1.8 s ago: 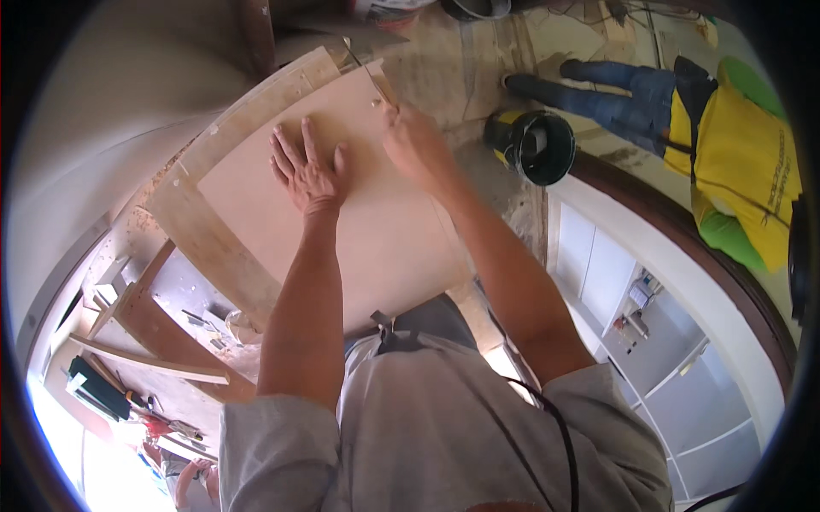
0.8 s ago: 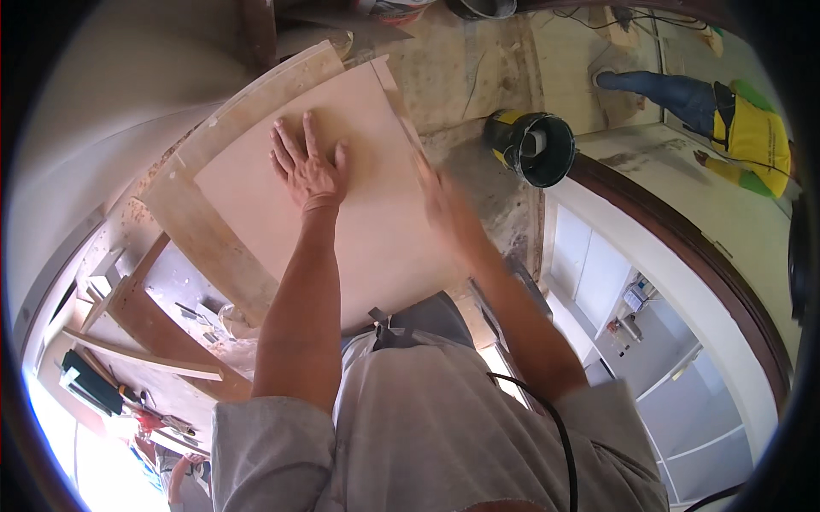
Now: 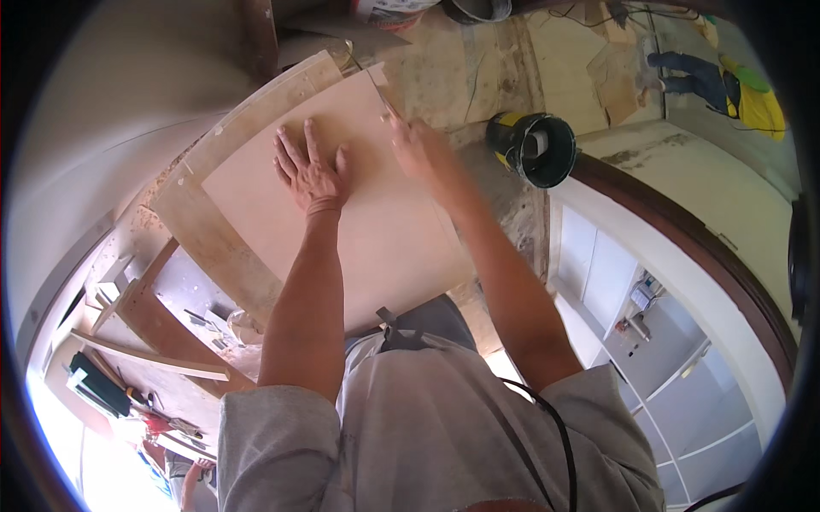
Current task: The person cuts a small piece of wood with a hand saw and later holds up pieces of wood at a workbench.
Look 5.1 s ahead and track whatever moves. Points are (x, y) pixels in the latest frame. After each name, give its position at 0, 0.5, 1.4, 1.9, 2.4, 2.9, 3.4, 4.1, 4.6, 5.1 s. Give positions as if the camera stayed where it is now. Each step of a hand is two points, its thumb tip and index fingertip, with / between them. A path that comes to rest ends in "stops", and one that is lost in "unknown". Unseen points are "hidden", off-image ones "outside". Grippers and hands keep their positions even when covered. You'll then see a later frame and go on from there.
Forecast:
hand saw with orange handle: (391, 110) (387, 95) (434, 206) (445, 218) (434, 194) (415, 158) (406, 124) (434, 192) (420, 166) (403, 124)
right hand: (402, 138)/(404, 140) (389, 118)/(397, 121) (441, 224)/(445, 216) (449, 231)/(452, 229) (438, 217)/(440, 212) (428, 191)/(433, 184) (412, 162)/(418, 156) (449, 215)/(448, 205) (434, 185)/(437, 185) (411, 154)/(413, 154)

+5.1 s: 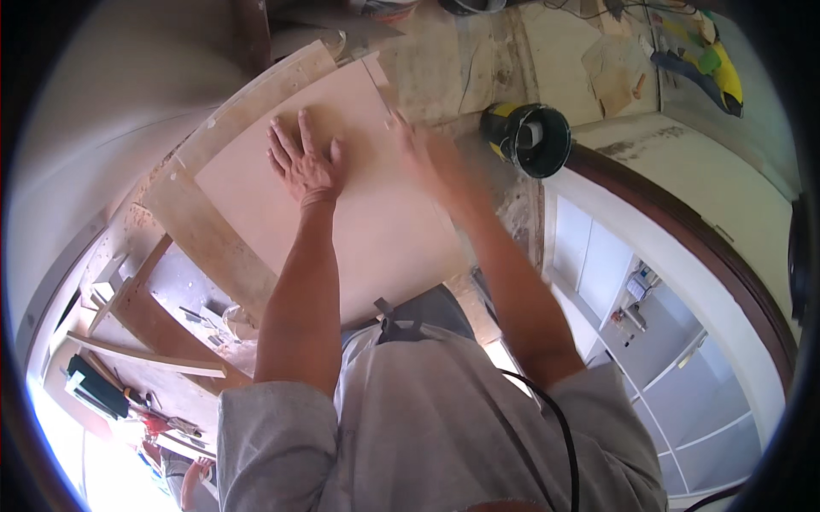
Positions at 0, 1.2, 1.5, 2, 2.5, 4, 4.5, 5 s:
hand saw with orange handle: (393, 114) (418, 173) (401, 102) (417, 147) (440, 140) outside outside hidden
left hand: (334, 137)/(296, 112) (331, 141)/(294, 115) (341, 131)/(305, 105) (346, 137)/(309, 109) (338, 129)/(301, 104) (309, 445)/(308, 445) (322, 434)/(330, 428) (334, 430)/(340, 421)
right hand: (402, 145)/(404, 145) (426, 195)/(433, 200) (405, 135)/(407, 132) (422, 172)/(422, 164) (388, 112)/(397, 121) (290, 364)/(300, 353) (193, 389)/(189, 373) (169, 359)/(154, 347)

